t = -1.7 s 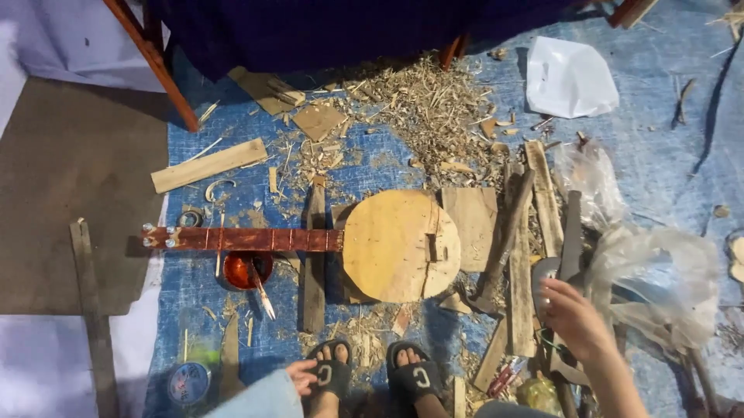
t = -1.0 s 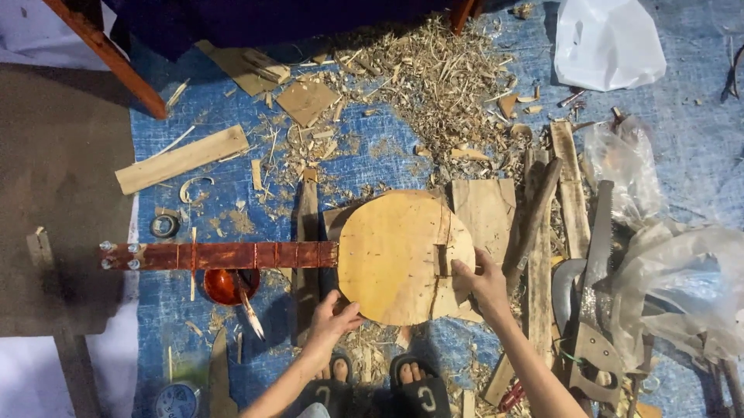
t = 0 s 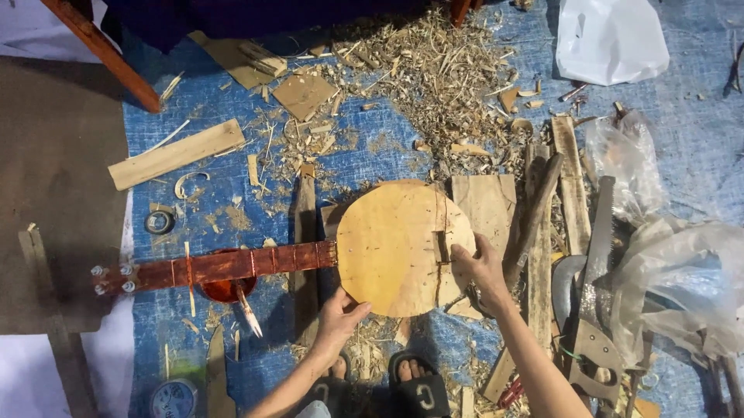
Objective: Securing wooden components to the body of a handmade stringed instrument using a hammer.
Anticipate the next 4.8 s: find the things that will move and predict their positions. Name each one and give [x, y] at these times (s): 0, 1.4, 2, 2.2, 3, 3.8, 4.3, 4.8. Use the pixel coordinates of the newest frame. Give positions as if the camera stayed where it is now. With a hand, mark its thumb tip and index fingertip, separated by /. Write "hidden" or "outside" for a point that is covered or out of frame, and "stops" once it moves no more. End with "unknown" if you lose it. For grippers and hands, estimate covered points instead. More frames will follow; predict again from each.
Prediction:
claw hammer with wooden handle: [529, 230] [529, 230] [529, 230] [529, 230] [529, 230] [529, 230] [529, 230] [587, 284]
left hand: [370, 308]/[364, 290] [438, 394]/[455, 371] [448, 358]/[435, 323] [453, 387]/[454, 334] [432, 364]/[444, 325] [435, 300]/[439, 261] stops
right hand: [454, 249]/[464, 235] [424, 319]/[385, 314] [432, 331]/[398, 315] [427, 324]/[417, 349] [468, 256]/[468, 247] [467, 262]/[469, 250] [518, 275]/[500, 252] [545, 298]/[540, 287]

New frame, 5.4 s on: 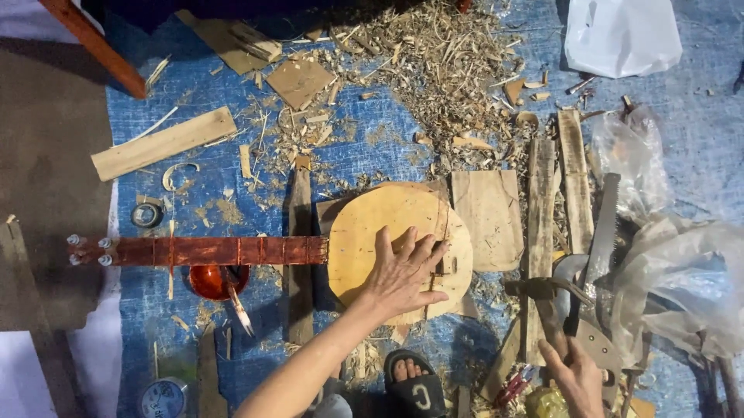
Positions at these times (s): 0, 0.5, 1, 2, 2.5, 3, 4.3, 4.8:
claw hammer with wooden handle: [553, 319] [511, 309] [501, 294] [485, 282] [496, 285] [505, 292] [505, 290] [499, 275]
right hand: [542, 348]/[548, 354] [485, 325]/[496, 308] [486, 310]/[486, 304] [484, 307]/[485, 306] [491, 309]/[495, 298] [495, 318]/[498, 295] [487, 329]/[483, 318] [487, 318]/[485, 307]

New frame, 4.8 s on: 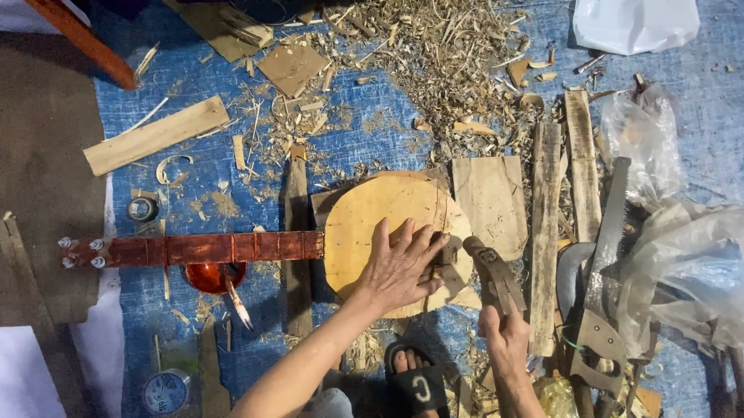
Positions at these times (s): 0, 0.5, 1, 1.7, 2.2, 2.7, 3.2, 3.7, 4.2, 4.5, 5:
claw hammer with wooden handle: [498, 286] [489, 277] [489, 271] [491, 271] [494, 276] [522, 279] [516, 289] [533, 296] [503, 294] [515, 279] [538, 297]
left hand: [443, 280]/[445, 233] [444, 282]/[422, 249] [443, 282]/[441, 233] [447, 281]/[449, 228] [443, 282]/[437, 235] [443, 281]/[440, 230] [445, 284]/[439, 234] [446, 276]/[442, 224] [449, 278]/[448, 224] [441, 281]/[441, 229] [443, 283]/[440, 227]
right hand: [488, 309]/[487, 297] [481, 301]/[491, 278] [480, 292]/[481, 288] [480, 293]/[486, 277] [485, 303]/[488, 281] [503, 302]/[504, 282] [496, 306]/[496, 302] [514, 322]/[509, 307] [492, 316]/[482, 313] [502, 308]/[495, 293] [513, 311]/[503, 282]

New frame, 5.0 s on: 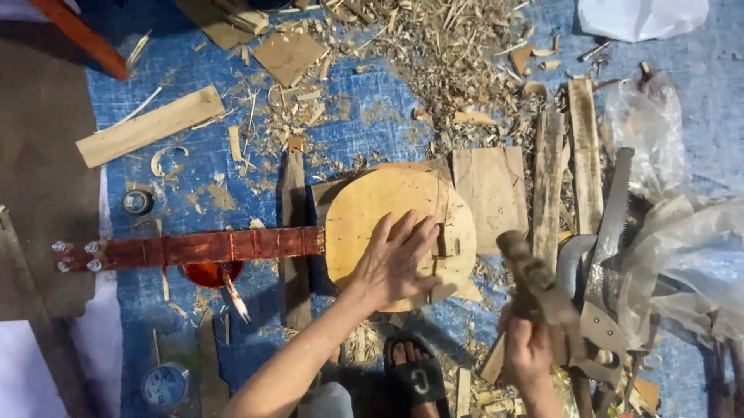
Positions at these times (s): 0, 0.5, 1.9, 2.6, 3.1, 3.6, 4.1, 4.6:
claw hammer with wooden handle: [537, 293] [540, 282] [535, 284] [479, 331] [449, 342] [466, 337] stops
left hand: [441, 278]/[439, 221] [441, 280]/[436, 220] [449, 279]/[443, 217] [448, 269]/[448, 218] [452, 225]/[452, 227] [451, 206]/[446, 209] [438, 191]/[439, 193] [357, 182]/[340, 164]
right hand: [511, 306]/[502, 277] [523, 305]/[517, 286] [501, 299]/[491, 279] [470, 342]/[481, 332] [440, 353]/[462, 333] [462, 329]/[462, 320] [472, 316]/[467, 308] [453, 271]/[455, 253]

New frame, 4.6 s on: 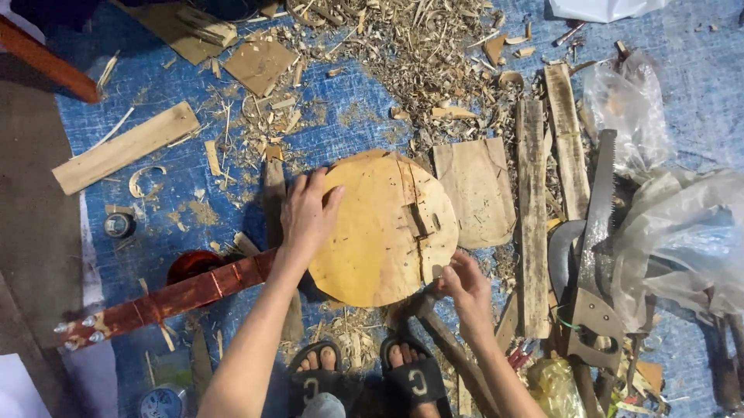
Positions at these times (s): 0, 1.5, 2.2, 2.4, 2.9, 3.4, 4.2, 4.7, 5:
round wooden stringed instrument with red neck: [346, 242] [349, 258] [336, 245] stops
small metal nail: hidden hidden hidden hidden hidden [482, 217] [483, 235] [444, 224] [440, 222]
left hand: [340, 188]/[323, 171] [351, 211]/[334, 205] [420, 259]/[407, 201] stops
right hand: [444, 271]/[446, 252] [435, 285]/[432, 273] [439, 277]/[434, 282] [484, 244]/[482, 243] [478, 221]/[483, 220] [490, 220]/[489, 215] [486, 233]/[488, 235] [445, 223]/[445, 224] [446, 220]/[447, 222]

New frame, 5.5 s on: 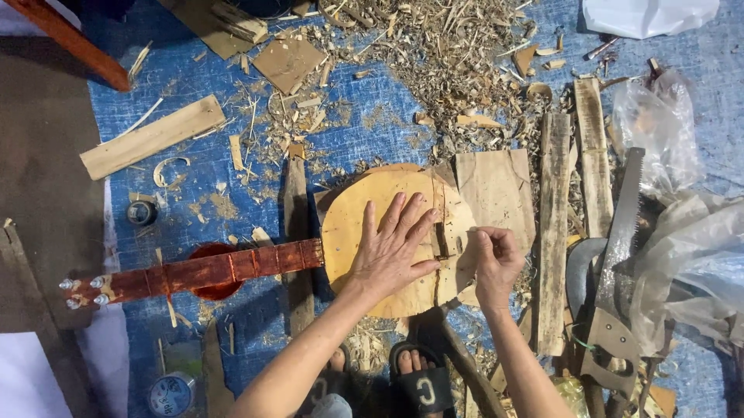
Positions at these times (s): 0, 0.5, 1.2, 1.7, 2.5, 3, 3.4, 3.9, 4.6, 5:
small metal nail: [472, 231] [477, 237] [467, 239] [461, 238] [461, 237] [462, 238] [459, 231] [457, 225] hidden hidden
right hand: [478, 231]/[477, 231] [486, 236]/[485, 236] [468, 239]/[468, 239] [467, 238]/[468, 238] [466, 239]/[467, 239] [468, 241]/[468, 241] [463, 230]/[466, 231] [463, 227]/[466, 229] [453, 225]/[457, 230] [490, 251]/[496, 241]

